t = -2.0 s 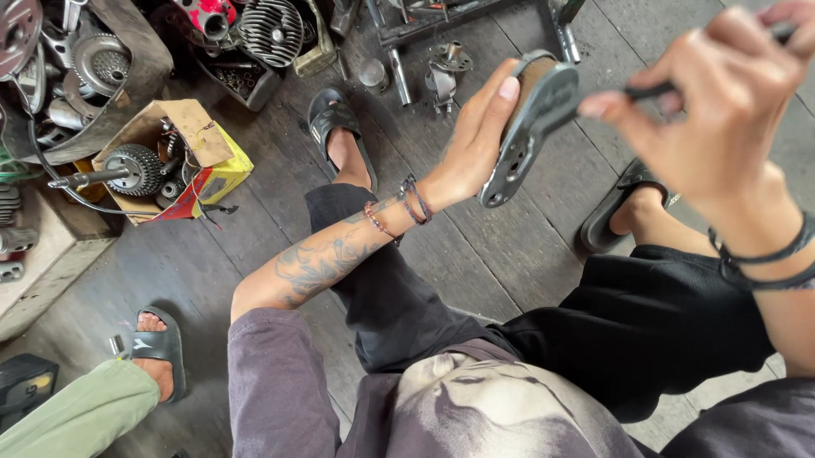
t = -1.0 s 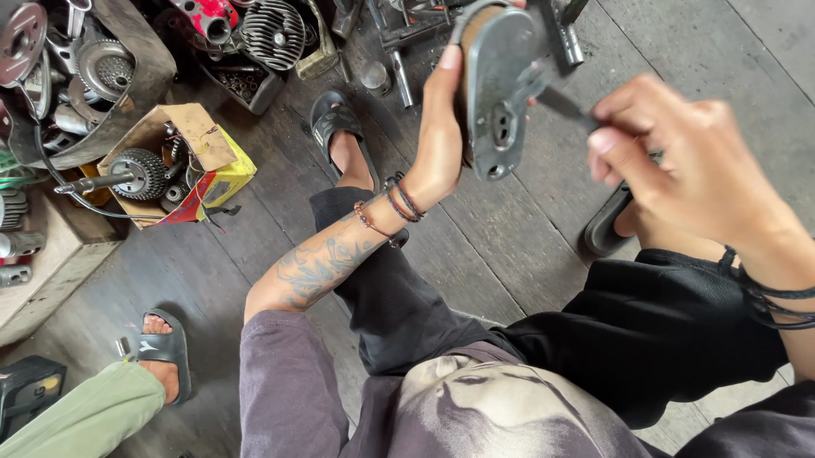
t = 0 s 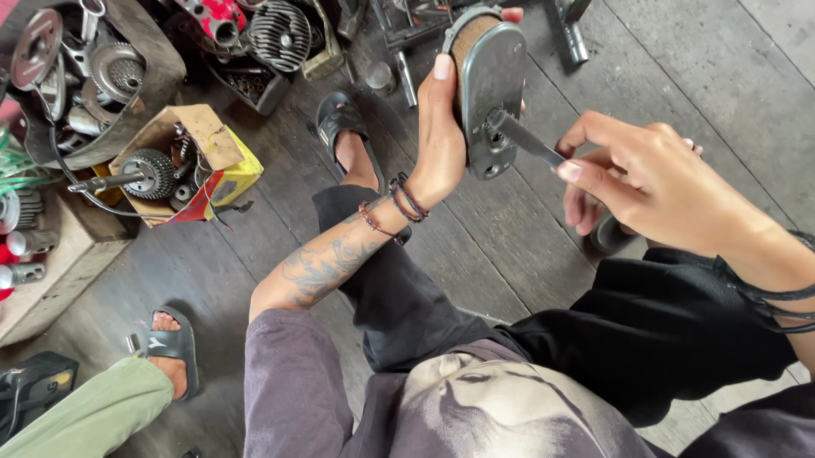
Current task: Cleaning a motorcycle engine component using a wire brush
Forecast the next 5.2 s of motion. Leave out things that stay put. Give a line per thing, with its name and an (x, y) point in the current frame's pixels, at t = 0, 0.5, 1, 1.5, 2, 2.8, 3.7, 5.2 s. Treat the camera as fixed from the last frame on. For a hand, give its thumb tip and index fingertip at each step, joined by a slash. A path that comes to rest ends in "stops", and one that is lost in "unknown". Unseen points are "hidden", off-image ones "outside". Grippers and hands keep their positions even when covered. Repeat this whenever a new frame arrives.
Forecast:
oval metal filter element: (489, 92) (506, 94) (529, 123) (532, 127) (531, 122) (530, 123) (529, 130) (520, 123)
dark-handled wire brush: (563, 168) (620, 109) (659, 98) (651, 113) (652, 123) (639, 125) (649, 116) (760, 9)
left hand: (442, 53)/(512, 27) (461, 45)/(524, 55) (513, 66)/(570, 34) (515, 83)/(564, 42) (515, 85)/(560, 44) (521, 81)/(562, 54) (524, 88)/(562, 66) (498, 61)/(559, 39)
right hand: (559, 179)/(563, 184) (614, 103)/(618, 110) (623, 99)/(687, 93) (609, 112)/(670, 99) (590, 129)/(659, 112) (587, 129)/(659, 110) (592, 132)/(669, 114) (771, 55)/(754, 19)

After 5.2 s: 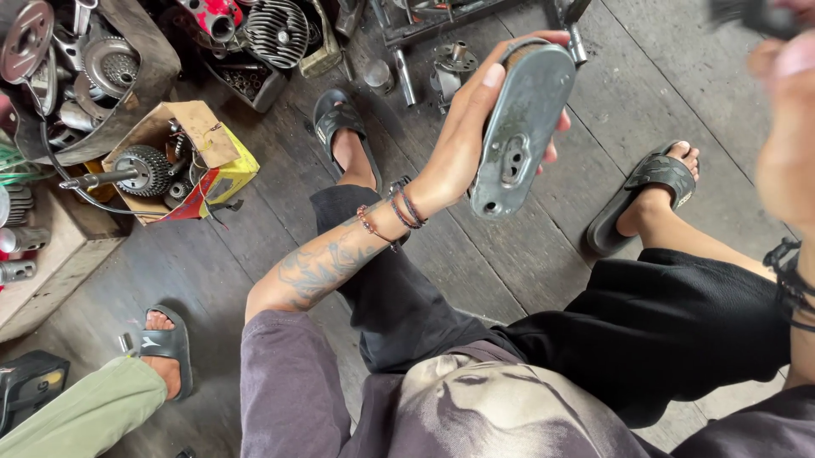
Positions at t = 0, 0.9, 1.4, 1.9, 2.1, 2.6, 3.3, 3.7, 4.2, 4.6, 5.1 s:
dark-handled wire brush: (764, 15) (601, 115) (616, 110) (595, 122) (602, 119) (626, 98) (606, 115) (581, 142) (581, 134) (637, 121) (647, 130)
left hand: (501, 64)/(563, 42) (495, 69)/(552, 40) (486, 67)/(545, 41) (494, 74)/(551, 48) (495, 72)/(552, 51) (493, 72)/(551, 49) (497, 70)/(553, 46) (497, 76)/(555, 53) (497, 72)/(553, 49) (511, 79)/(570, 50) (516, 85)/(570, 58)
right hand: (774, 61)/(758, 25) (619, 124)/(616, 103) (636, 118)/(637, 97) (622, 124)/(620, 110) (625, 121)/(627, 104) (632, 117)/(630, 104) (621, 118)/(618, 104) (599, 138)/(595, 124) (595, 132)/(590, 119) (639, 116)/(629, 89) (611, 128)/(668, 121)

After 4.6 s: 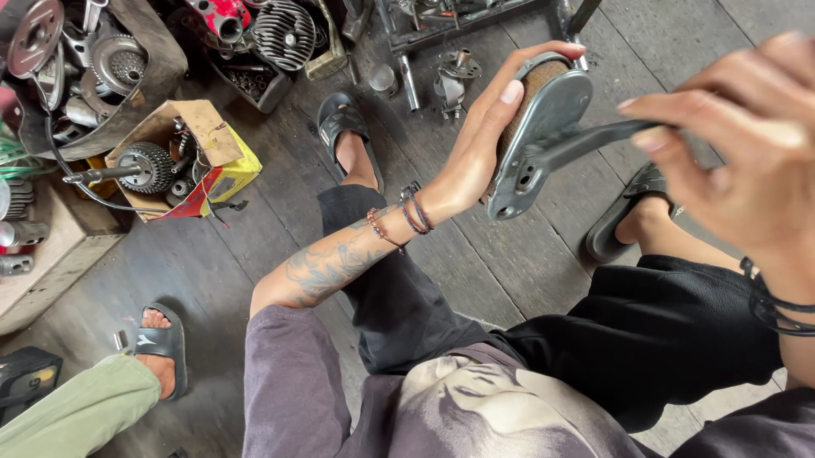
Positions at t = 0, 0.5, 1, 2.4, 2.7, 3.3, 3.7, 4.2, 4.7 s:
oval metal filter element: (537, 134) (537, 140) (538, 142) (535, 151) stops
dark-handled wire brush: (637, 127) (646, 137) (660, 122) (639, 143) (638, 146) (652, 133) (639, 137) (661, 115) (660, 113)
left hand: (516, 83)/(573, 57) (521, 90)/(573, 65) (524, 91)/(576, 70) (536, 99)/(579, 96) (531, 100)/(575, 96) (533, 97)/(578, 93) (532, 99)/(577, 93) stops
right hand: (640, 122)/(630, 97) (612, 134)/(667, 129) (617, 129)/(672, 123) (596, 147)/(653, 133) (584, 160)/(642, 145) (606, 139)/(663, 123) (583, 144)/(647, 131) (608, 139)/(664, 123) (616, 130)/(675, 118)

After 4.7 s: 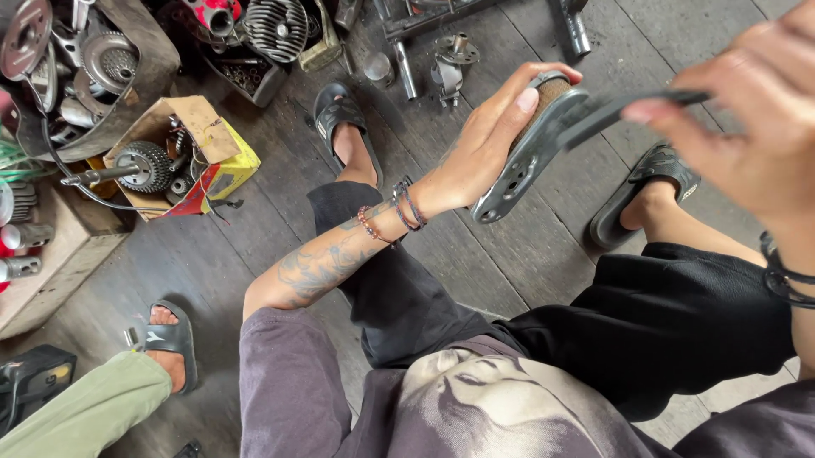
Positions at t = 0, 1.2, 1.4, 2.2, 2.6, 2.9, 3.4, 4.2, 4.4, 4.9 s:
dark-handled wire brush: (665, 97) (634, 133) (663, 109) (641, 114) (594, 160) (585, 164) (586, 173) (600, 161) (612, 147) (637, 125)
left hand: (532, 91)/(577, 85) (535, 96)/(580, 92) (534, 91)/(577, 86) (521, 81)/(570, 64) (512, 82)/(565, 61) (519, 90)/(571, 62) (516, 89)/(568, 61) (508, 83)/(563, 54) (503, 79)/(556, 50) (496, 80)/(551, 47)
right hand: (618, 116)/(680, 102) (589, 136)/(657, 119) (597, 127)/(664, 114) (588, 130)/(643, 130) (559, 156)/(600, 165) (557, 162)/(598, 170) (552, 166)/(592, 169) (569, 154)/(620, 165) (575, 148)/(616, 159) (586, 136)/(629, 149)

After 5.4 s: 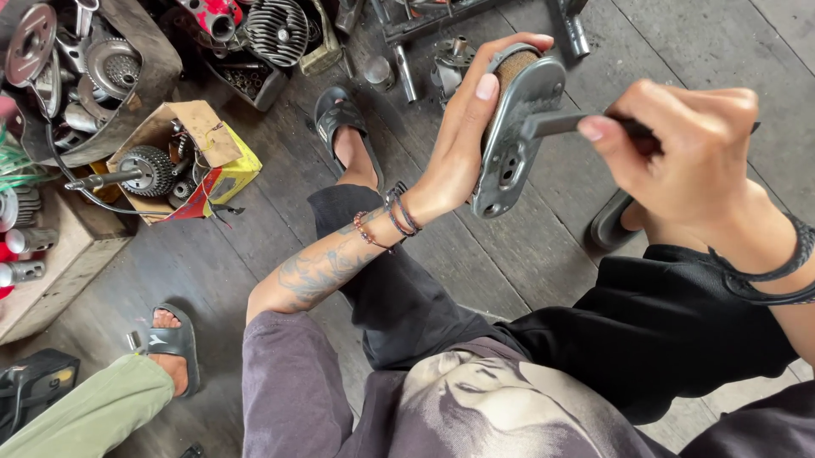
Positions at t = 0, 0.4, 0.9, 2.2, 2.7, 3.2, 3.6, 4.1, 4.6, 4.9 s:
dark-handled wire brush: (630, 129) (593, 161) (654, 123) (640, 132) (643, 127) (629, 144) (640, 127) (624, 146) (615, 161) (629, 149)
left hand: (490, 76)/(543, 47) (490, 79)/(544, 50) (487, 78)/(541, 46) (483, 85)/(528, 40) (490, 86)/(535, 44) (491, 92)/(538, 47) (494, 92)/(544, 51) (493, 93)/(548, 51) (501, 95)/(555, 58) (501, 94)/(556, 57)
right hand: (584, 138)/(621, 151) (564, 151)/(612, 164) (600, 127)/(646, 141) (591, 124)/(646, 143) (594, 120)/(646, 136) (591, 135)/(642, 147) (590, 138)/(631, 146) (577, 142)/(628, 149) (575, 158)/(616, 173) (586, 144)/(627, 159)

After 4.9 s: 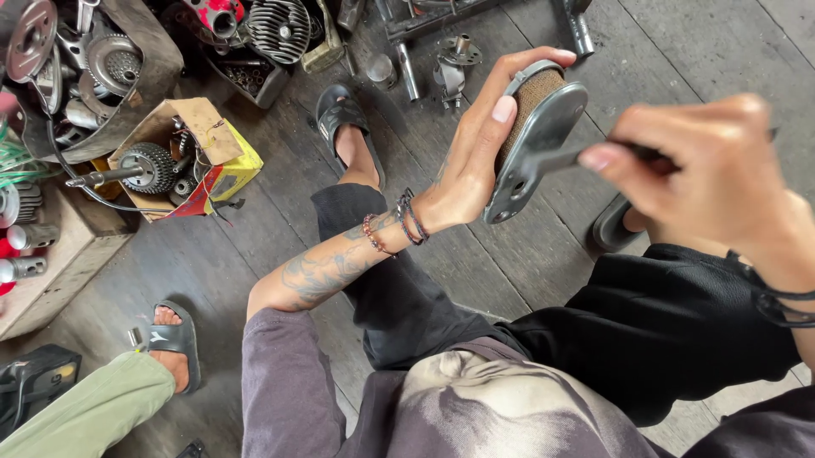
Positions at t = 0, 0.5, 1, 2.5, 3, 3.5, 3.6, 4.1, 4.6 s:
oval metal filter element: (535, 140) (530, 139) (530, 141) (526, 138) (551, 151) (571, 204) (572, 202) (557, 174) (555, 150)
dark-handled wire brush: (637, 153) (639, 155) (646, 154) hidden hidden hidden (674, 180) (696, 100) (672, 110)
left hand: (508, 97)/(565, 59) (500, 95)/(561, 57) (501, 94)/(562, 61) (515, 69)/(585, 57) (536, 106)/(603, 110) (561, 160)/(608, 140) (568, 160)/(601, 121) (544, 126)/(583, 106) (553, 105)/(592, 68)

